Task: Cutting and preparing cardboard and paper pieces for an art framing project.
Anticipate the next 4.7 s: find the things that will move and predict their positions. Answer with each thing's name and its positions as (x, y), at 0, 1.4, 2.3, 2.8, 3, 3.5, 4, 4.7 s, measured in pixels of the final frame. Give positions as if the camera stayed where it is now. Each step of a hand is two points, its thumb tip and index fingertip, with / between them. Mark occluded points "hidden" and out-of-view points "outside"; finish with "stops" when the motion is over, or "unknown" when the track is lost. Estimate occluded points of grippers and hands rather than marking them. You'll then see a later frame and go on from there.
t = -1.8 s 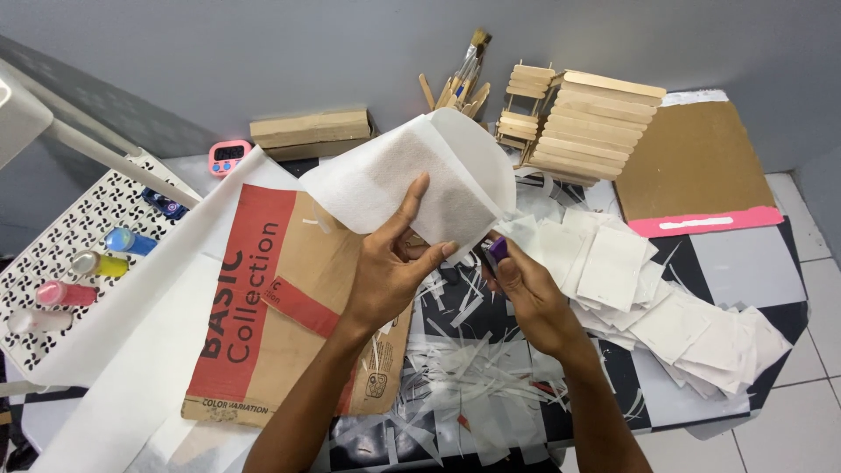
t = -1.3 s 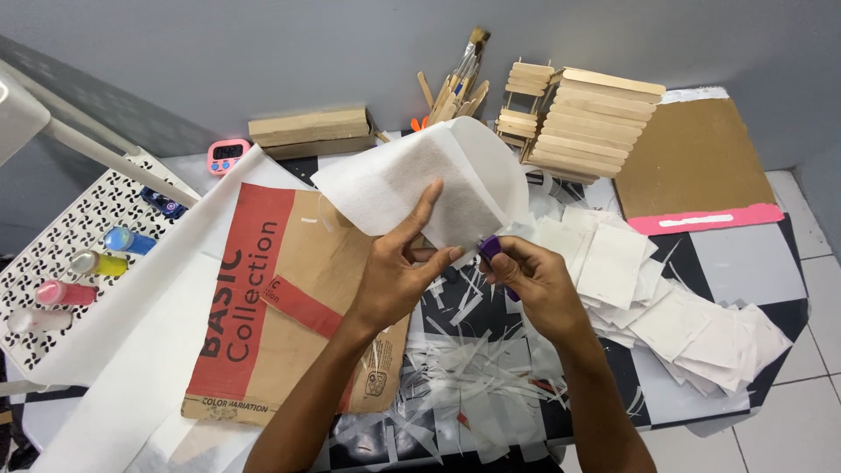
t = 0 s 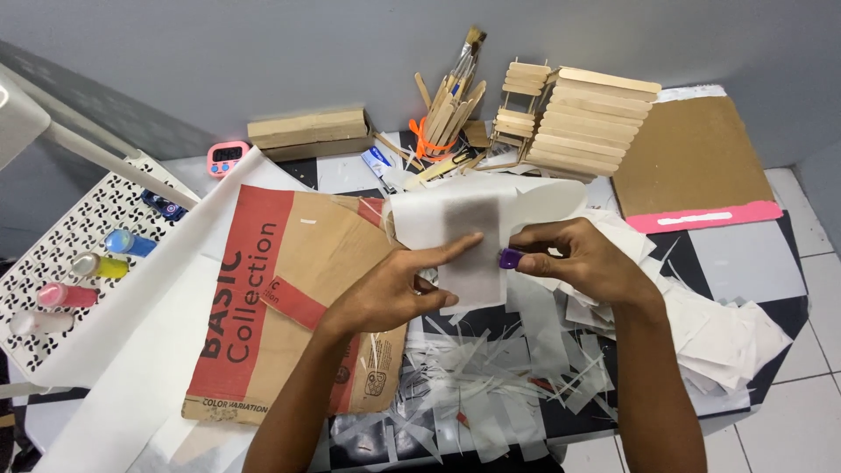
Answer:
cardboard piece wrapped in white paper: (463, 246) (420, 193) (442, 190) (441, 188) (445, 188) (446, 195) (453, 195) (436, 197)
purple stapler: (514, 259) (504, 246) (516, 257) (449, 263) (453, 256) (461, 259) (466, 251) (441, 265)
left hand: (453, 300)/(479, 229) (451, 250)/(418, 188) (415, 214)/(384, 188) (426, 225)/(392, 195) (432, 229)/(399, 198) (442, 233)/(415, 202) (441, 236)/(414, 204) (402, 213)/(387, 195)
right hand: (515, 257)/(501, 252) (475, 245)/(482, 234) (529, 244)/(508, 231) (446, 259)/(442, 242) (449, 250)/(446, 238) (455, 249)/(453, 241) (462, 247)/(454, 232) (440, 282)/(446, 260)

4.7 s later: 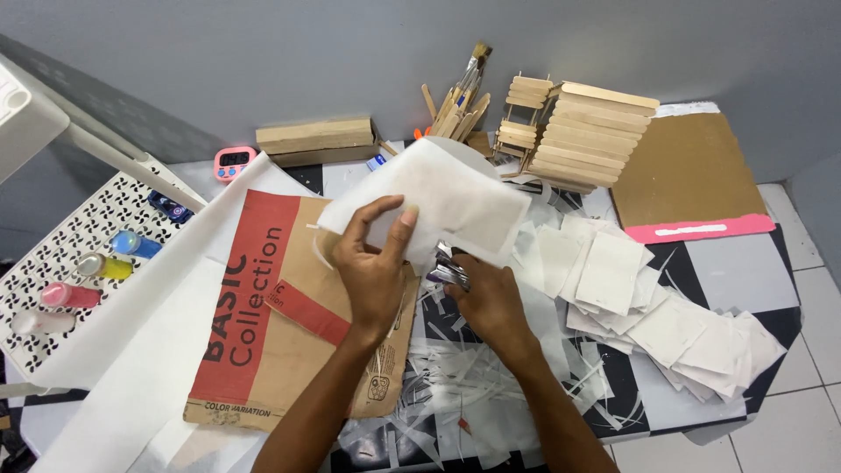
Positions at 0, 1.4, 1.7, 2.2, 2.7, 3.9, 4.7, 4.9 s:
cardboard piece wrapped in white paper: (447, 201) (451, 186) (451, 185) (428, 213) (398, 191) (366, 164) (368, 168) (377, 166)
purple stapler: (447, 269) (449, 297) stops
black-handled scissors: (462, 264) (462, 264) (462, 264) (462, 264) (448, 256) (436, 233) stops
left hand: (414, 216)/(399, 199) (437, 218)/(393, 180) (443, 236)/(421, 166) (428, 228)/(442, 207) (424, 210)/(410, 173) (415, 209)/(359, 150) (417, 213)/(368, 150) (422, 215)/(375, 153)
right hand: (445, 287)/(451, 265) (476, 205)/(484, 191) (472, 208)/(477, 195) (461, 226)/(453, 230) (456, 277)/(456, 251) (428, 285)/(427, 244) (424, 280)/(429, 248) (425, 279)/(431, 248)

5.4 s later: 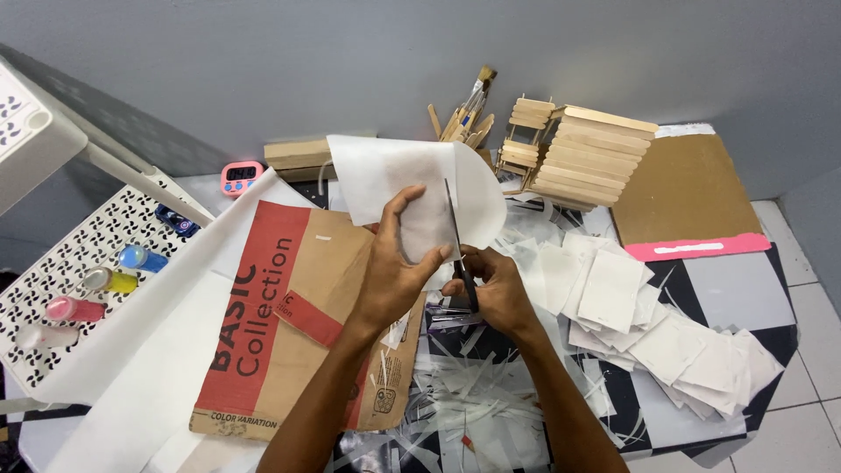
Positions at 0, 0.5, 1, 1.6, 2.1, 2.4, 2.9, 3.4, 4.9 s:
cardboard piece wrapped in white paper: (414, 197) (433, 209) (433, 217) (433, 214) (427, 218) (390, 212) (434, 239) (422, 251) (380, 203)
black-handled scissors: (459, 250) (474, 255) (470, 254) (470, 250) (470, 250) (459, 267) (512, 255) (509, 241) (474, 300)
left hand: (449, 253)/(419, 187) (467, 262)/(438, 194) (452, 239)/(442, 215) (454, 238)/(448, 226) (449, 237)/(443, 222) (411, 226)/(396, 191) (399, 287)/(425, 282) (408, 276)/(431, 255) (438, 235)/(419, 233)
right hand: (438, 284)/(446, 252) (453, 280)/(456, 247) (437, 280)/(444, 249) (440, 278)/(448, 244) (438, 279)/(450, 257) (444, 308)/(447, 292) (468, 275)/(480, 238) (456, 266)/(466, 238) (449, 341)/(444, 312)

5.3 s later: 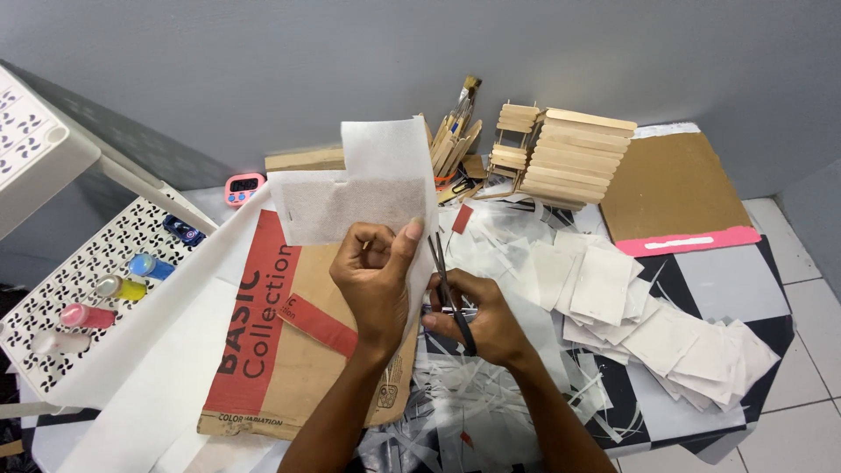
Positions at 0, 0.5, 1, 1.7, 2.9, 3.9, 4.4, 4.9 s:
cardboard piece wrapped in white paper: (361, 206) (373, 208) (379, 217) (389, 214) (367, 205) (372, 197) (380, 199) (384, 202)
black-handled scissors: (447, 289) (449, 282) (454, 273) (464, 267) (465, 285) (468, 286) stops
left hand: (416, 225)/(399, 245) (431, 227)/(401, 239) (424, 235)/(398, 253) (447, 236)/(416, 254) (421, 235)/(406, 215) (430, 263)/(420, 246) (436, 266)/(420, 256) (439, 267)/(421, 261)
right hand: (422, 320)/(425, 292) (421, 306)/(429, 292) (427, 299)/(436, 288) (429, 308)/(436, 286) (446, 335)/(442, 300) (452, 341)/(453, 296) stops

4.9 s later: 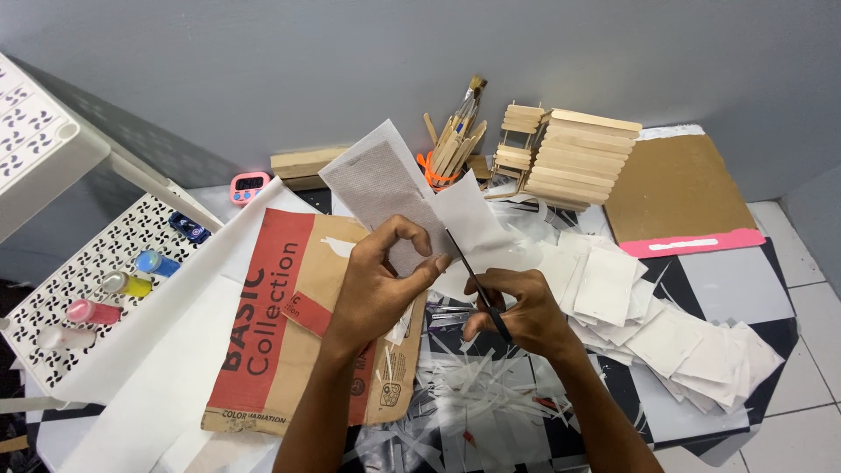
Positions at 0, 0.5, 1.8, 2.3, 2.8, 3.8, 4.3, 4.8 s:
cardboard piece wrapped in white paper: (392, 200) (405, 204) (435, 216) (421, 224) (414, 234) (427, 247) (434, 252) (445, 254)
black-handled scissors: (477, 285) (475, 280) (482, 273) (471, 275) (465, 278) (464, 276) (467, 276) (478, 268)
left hand: (445, 265)/(427, 259) (450, 270)/(440, 263) (455, 280)/(463, 271) (438, 247)/(428, 232) (440, 237)/(403, 205) (444, 236)/(435, 230) (454, 240)/(443, 232) (466, 245)/(454, 244)
right hand: (458, 333)/(460, 294) (453, 334)/(459, 292) (455, 315)/(461, 285) (445, 320)/(458, 294) (435, 327)/(451, 300) (432, 321)/(446, 298) (433, 319)/(444, 294) (443, 312)/(451, 284)

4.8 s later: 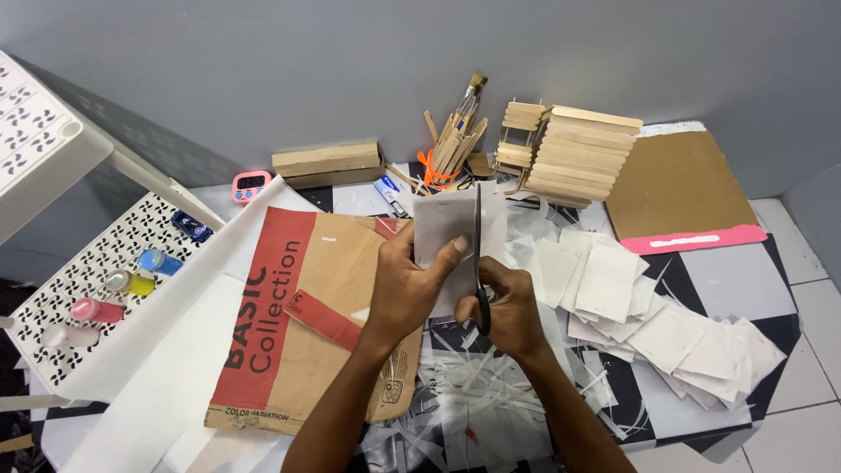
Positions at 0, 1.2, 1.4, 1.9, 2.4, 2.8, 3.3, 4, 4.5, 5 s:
cardboard piece wrapped in white paper: (445, 250) (368, 213) (374, 216) (400, 231) (395, 233) (356, 203) (374, 200) (360, 189) (374, 189) (399, 184)
black-handled scissors: (478, 264) (452, 255) (471, 226) (471, 216) (464, 211) (452, 209) (448, 251) (438, 245) stops
large white paper offcut: hidden (403, 308) (403, 308) (403, 308) (403, 308) (403, 308) (403, 308) (420, 317) (408, 293) (420, 308)
left hand: (466, 241)/(455, 239) (380, 199)/(380, 191) (388, 204)/(387, 198) (414, 212)/(414, 207) (419, 212)/(415, 209) (360, 197)/(345, 176) (388, 201)/(370, 178) (360, 186)/(361, 175) (366, 188)/(355, 165) (414, 223)/(362, 169)
right hand: (444, 308)/(452, 280) (458, 281)/(456, 241) (464, 263)/(472, 213) (434, 255)/(459, 217) (432, 256)/(452, 225) (452, 240)/(462, 210) (461, 269)/(451, 242) (472, 260)/(459, 253) (461, 317)/(447, 280) (485, 331)/(478, 320)

